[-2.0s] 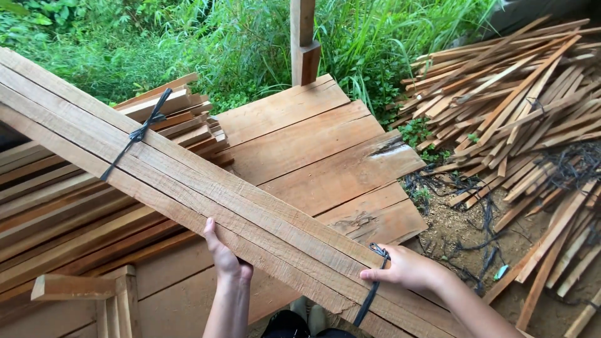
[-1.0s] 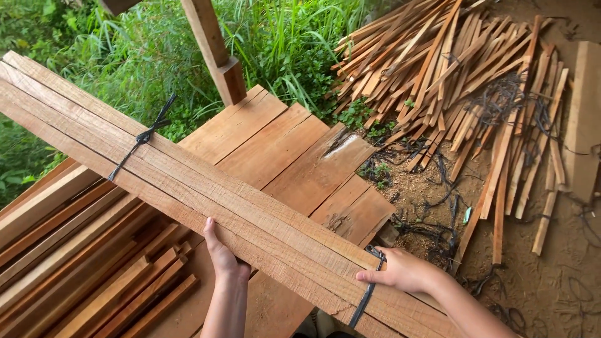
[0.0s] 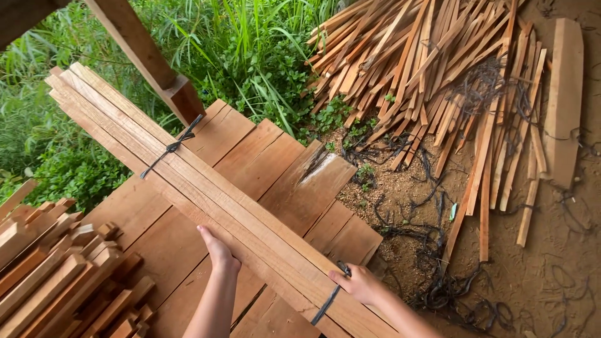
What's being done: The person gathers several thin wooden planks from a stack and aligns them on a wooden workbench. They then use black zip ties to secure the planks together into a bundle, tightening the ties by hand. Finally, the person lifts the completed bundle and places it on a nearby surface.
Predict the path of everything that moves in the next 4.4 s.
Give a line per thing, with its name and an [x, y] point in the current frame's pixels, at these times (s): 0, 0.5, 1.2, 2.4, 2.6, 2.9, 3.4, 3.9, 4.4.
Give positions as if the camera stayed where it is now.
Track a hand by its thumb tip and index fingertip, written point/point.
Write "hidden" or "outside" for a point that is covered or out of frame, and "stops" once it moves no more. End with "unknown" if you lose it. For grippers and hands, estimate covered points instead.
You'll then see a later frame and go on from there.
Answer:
tied bundle of wooden planks: [244, 223] [249, 210] [250, 206] [253, 206] [253, 201] [253, 204] [265, 203] stops
left hand: [199, 228]/[214, 224] [214, 207]/[224, 213] [214, 179]/[196, 185] [248, 211]/[239, 211] [249, 212]/[247, 216] [236, 231]/[217, 218] outside outside outside
right hand: [330, 272]/[343, 286] [324, 250]/[335, 253] [316, 249]/[326, 237] [314, 237]/[333, 242] [315, 238]/[332, 243] [315, 234]/[334, 216] [193, 306]/[212, 270] outside outside

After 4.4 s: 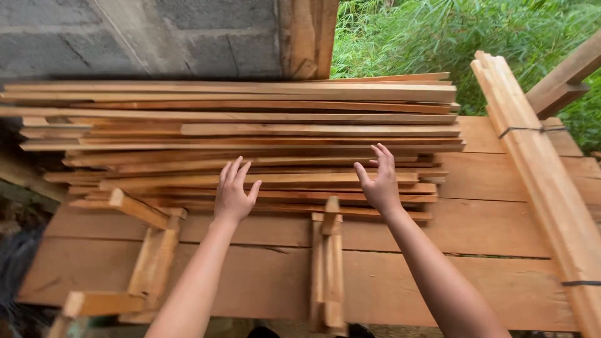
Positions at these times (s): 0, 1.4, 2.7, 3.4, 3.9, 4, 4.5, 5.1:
short pale plank with a knot: [319, 131] [314, 127] [293, 113] stops
long orange-brown plank: [268, 155] [268, 155] [265, 146] [255, 160] [261, 174] [262, 177] [266, 195] [256, 203]
long yellowish plank: [263, 179] [263, 179] [263, 179] [263, 179] [263, 179] [263, 179] [263, 179] [258, 198]
left hand: [259, 182]/[248, 162] [216, 139]/[211, 125] [220, 154]/[213, 135] [212, 162]/[212, 144] [218, 180]/[213, 159] [218, 189]/[214, 167] [214, 204]/[211, 175] [206, 207]/[209, 184]
right hand: [356, 167]/[373, 148] [287, 134]/[298, 120] [258, 147]/[271, 127] [266, 162]/[272, 144] [264, 176]/[269, 162] [264, 178]/[269, 163] [265, 199]/[274, 173] [268, 203]/[273, 177]

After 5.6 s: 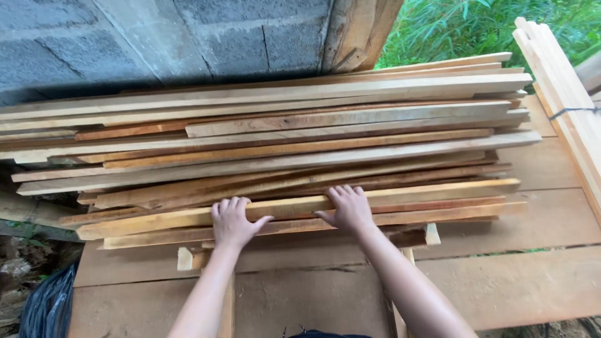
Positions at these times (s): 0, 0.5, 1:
long yellowish plank: [300, 206] [303, 293] [308, 268]
left hand: [270, 220]/[244, 200] [280, 308]/[259, 278] [279, 276]/[273, 259]
right hand: [316, 220]/[330, 191] [330, 306]/[349, 275] [313, 277]/[324, 253]

